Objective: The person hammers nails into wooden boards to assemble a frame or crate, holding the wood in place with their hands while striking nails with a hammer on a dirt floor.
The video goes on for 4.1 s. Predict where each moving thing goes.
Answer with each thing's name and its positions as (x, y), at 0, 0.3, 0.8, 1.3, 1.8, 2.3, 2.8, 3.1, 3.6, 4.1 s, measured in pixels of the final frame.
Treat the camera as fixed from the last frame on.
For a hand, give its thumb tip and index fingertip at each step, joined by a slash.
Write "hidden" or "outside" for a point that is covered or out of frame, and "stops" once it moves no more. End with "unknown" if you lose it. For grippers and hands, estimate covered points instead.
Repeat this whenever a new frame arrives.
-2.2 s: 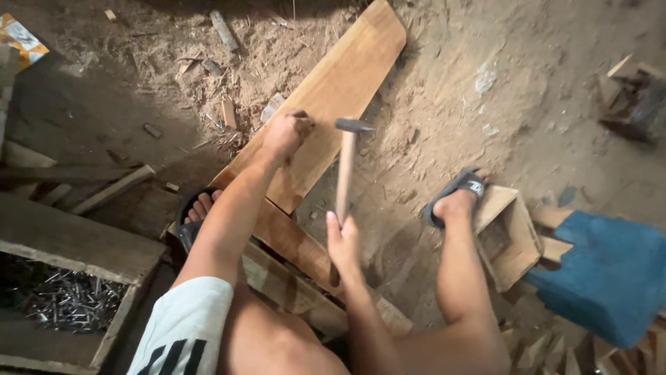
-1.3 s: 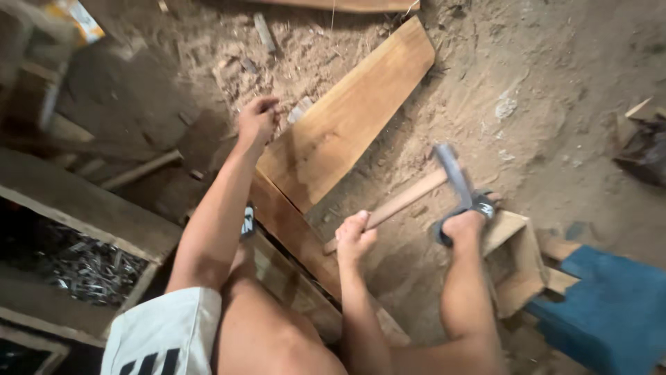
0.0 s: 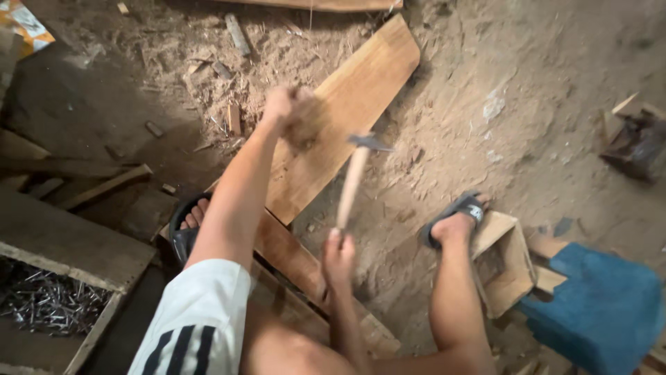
wooden-handled hammer: (351, 187) (328, 192) (326, 196) (434, 269) (321, 211) (340, 184) (332, 182) (338, 172) (438, 237) (416, 224)
left hand: (306, 103)/(299, 103) (254, 118)/(254, 111) (232, 211)/(239, 219) (196, 282)/(194, 281) (304, 150)/(306, 145) (309, 138)/(316, 133) (307, 137)/(310, 134) (301, 134)/(304, 127) (264, 156)/(259, 157) (263, 148)/(254, 151)
right hand: (336, 232)/(330, 237) (326, 223)/(323, 229) (328, 225)/(327, 228) (357, 229)/(348, 237) (310, 239)/(311, 251) (329, 222)/(332, 230) (323, 216)/(332, 228) (324, 210)/(332, 223) (369, 235)/(361, 240) (348, 220)/(349, 221)

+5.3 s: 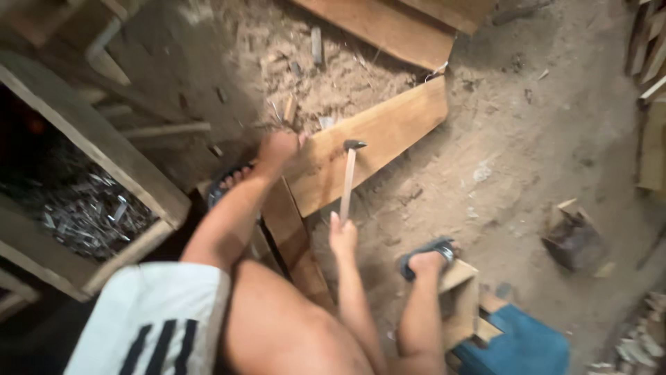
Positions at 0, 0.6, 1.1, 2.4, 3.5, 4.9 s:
wooden-handled hammer: (348, 184) (432, 245) (476, 249) (332, 232) (316, 212) (381, 243)
left hand: (307, 134)/(291, 142) (302, 138)/(282, 148) (298, 138)/(278, 147) (335, 134)/(331, 128) (218, 136)/(217, 136) (173, 247)/(174, 232)
right hand: (332, 211)/(335, 223) (350, 218)/(343, 225) (392, 225)/(377, 225) (369, 232)/(359, 244) (317, 232)/(299, 246) (283, 237)/(285, 245)

